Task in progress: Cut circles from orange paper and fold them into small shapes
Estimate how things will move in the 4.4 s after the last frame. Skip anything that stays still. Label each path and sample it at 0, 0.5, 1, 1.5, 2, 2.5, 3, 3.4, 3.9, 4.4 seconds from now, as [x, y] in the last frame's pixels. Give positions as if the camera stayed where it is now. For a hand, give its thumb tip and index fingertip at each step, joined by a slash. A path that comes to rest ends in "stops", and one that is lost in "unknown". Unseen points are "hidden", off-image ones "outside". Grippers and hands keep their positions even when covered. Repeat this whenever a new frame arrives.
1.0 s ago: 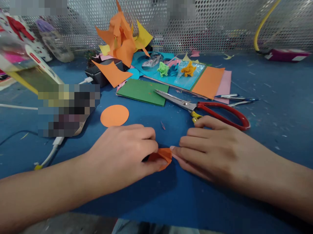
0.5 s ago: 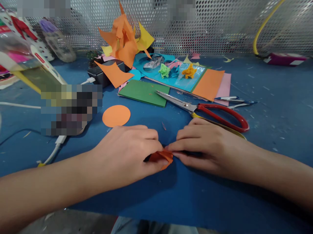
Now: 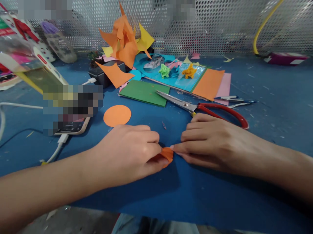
folded orange paper piece: [166, 155] [160, 162] [166, 147] [169, 147] [169, 144] [169, 145] [170, 152] [170, 150] [168, 148] [170, 159]
left hand: [169, 159]/[153, 157] [164, 149]/[159, 153] [165, 144]/[160, 147] [164, 143]/[168, 146] [162, 142]/[167, 145] [163, 140]/[168, 134] [164, 144]/[167, 143] [164, 146]/[169, 145] [169, 156]/[167, 155] [168, 153]/[161, 156]
right hand: [181, 152]/[173, 154] [168, 148]/[171, 152] [174, 140]/[174, 142] [173, 141]/[171, 145] [176, 136]/[174, 140] [177, 136]/[176, 141] [189, 149]/[173, 149] [190, 151]/[176, 151] [191, 150]/[176, 154] [189, 155]/[174, 158]

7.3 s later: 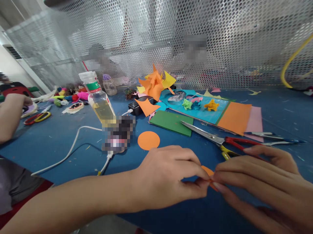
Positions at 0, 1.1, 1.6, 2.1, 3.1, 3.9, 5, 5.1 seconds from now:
folded orange paper piece: [210, 175] [209, 173] [207, 178] [205, 166] [213, 167] [215, 172] [211, 163] [212, 165]
left hand: [209, 181]/[208, 180] [209, 184]/[210, 186] [204, 180]/[210, 179] [205, 175]/[207, 177] [216, 181]/[212, 175] [206, 179]/[217, 167] [204, 171]/[210, 157] [204, 170]/[211, 158]
right hand: [222, 182]/[213, 180] [219, 183]/[213, 179] [222, 187]/[216, 181] [218, 177]/[215, 176] [237, 189]/[219, 170] [230, 187]/[220, 177] [217, 169]/[207, 166] [220, 169]/[213, 166]

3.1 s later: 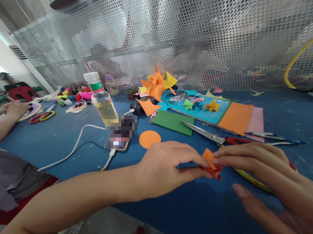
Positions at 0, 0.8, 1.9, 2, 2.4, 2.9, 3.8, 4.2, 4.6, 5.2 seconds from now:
folded orange paper piece: [212, 164] [213, 169] [210, 160] [211, 162] [217, 169] [219, 169] [209, 180] [214, 173] [208, 172] [207, 173]
left hand: [214, 176]/[211, 171] [204, 175]/[215, 164] [203, 167]/[209, 155] [203, 167]/[210, 156] [217, 182]/[217, 163] [212, 170]/[215, 168] [206, 178]/[205, 175] [207, 171]/[206, 171] [198, 170]/[202, 167] [199, 172]/[205, 167]
right hand: [234, 185]/[217, 166] [227, 182]/[218, 173] [216, 166]/[206, 163] [219, 166]/[212, 163] [231, 170]/[223, 173] [227, 170]/[222, 172] [220, 180]/[212, 182] [216, 174]/[213, 173] [219, 174]/[209, 172] [214, 174]/[210, 177]

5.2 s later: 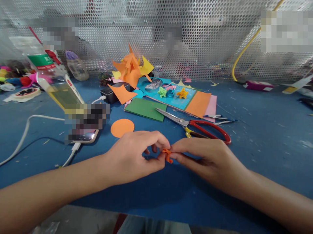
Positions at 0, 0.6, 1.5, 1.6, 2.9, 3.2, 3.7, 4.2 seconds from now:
folded orange paper piece: [167, 155] [175, 145] [171, 137] [170, 137] [179, 152] [170, 148] [155, 142] [148, 142]
white charging cable: [29, 118] [29, 118] [29, 118] [29, 118] [29, 118] [29, 118] [29, 118] [25, 152]
left hand: [161, 155]/[166, 150] [168, 153]/[165, 154] [169, 140]/[167, 143] [169, 139]/[166, 140] [161, 153]/[168, 147] [155, 147]/[158, 145] [119, 130]/[123, 127] [52, 134]/[58, 141]
right hand: [172, 155]/[169, 159] [175, 140]/[174, 146] [169, 149]/[169, 156] [169, 148]/[173, 159] [172, 151]/[162, 148] [166, 160]/[160, 140] [161, 148]/[160, 144] [153, 147]/[153, 142]

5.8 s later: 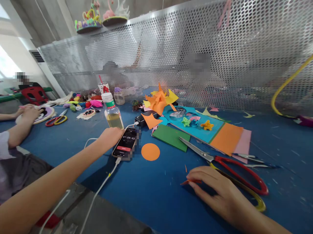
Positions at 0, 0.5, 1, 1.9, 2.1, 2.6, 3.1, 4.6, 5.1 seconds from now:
folded orange paper piece: [187, 182] [193, 177] [199, 161] [200, 172] [202, 171] [198, 190] [195, 192] [197, 193] [198, 192]
left hand: [124, 140]/[123, 135] [125, 136]/[124, 132] [208, 168]/[203, 159] [193, 169]/[199, 170] [193, 168]/[198, 170] [201, 184]/[198, 182] [191, 183]/[191, 185] [192, 183]/[192, 186] [192, 184]/[191, 191]
right hand: [193, 182]/[187, 182] [197, 178]/[190, 177] [203, 161]/[199, 160] [199, 168]/[195, 163] [221, 162]/[207, 156] [197, 179]/[195, 176] [200, 182]/[196, 185] [201, 183]/[198, 185] [207, 188]/[201, 192]

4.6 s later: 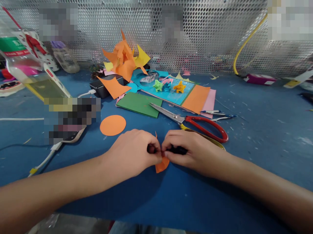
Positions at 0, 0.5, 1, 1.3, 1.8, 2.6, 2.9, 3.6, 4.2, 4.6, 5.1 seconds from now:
folded orange paper piece: [162, 163] [163, 163] [163, 162] [163, 162] [162, 161] [174, 139] [173, 140] [176, 137] [170, 141] stops
left hand: [157, 154]/[157, 157] [157, 156]/[156, 163] [155, 157]/[153, 162] [155, 156]/[153, 161] [158, 151]/[156, 153] [171, 142]/[177, 146] [173, 143]/[179, 150] [171, 139]/[176, 144] [166, 143]/[170, 143] [164, 142]/[167, 145] [166, 143]/[171, 144]
right hand: [166, 151]/[164, 154] [173, 155]/[167, 161] unknown

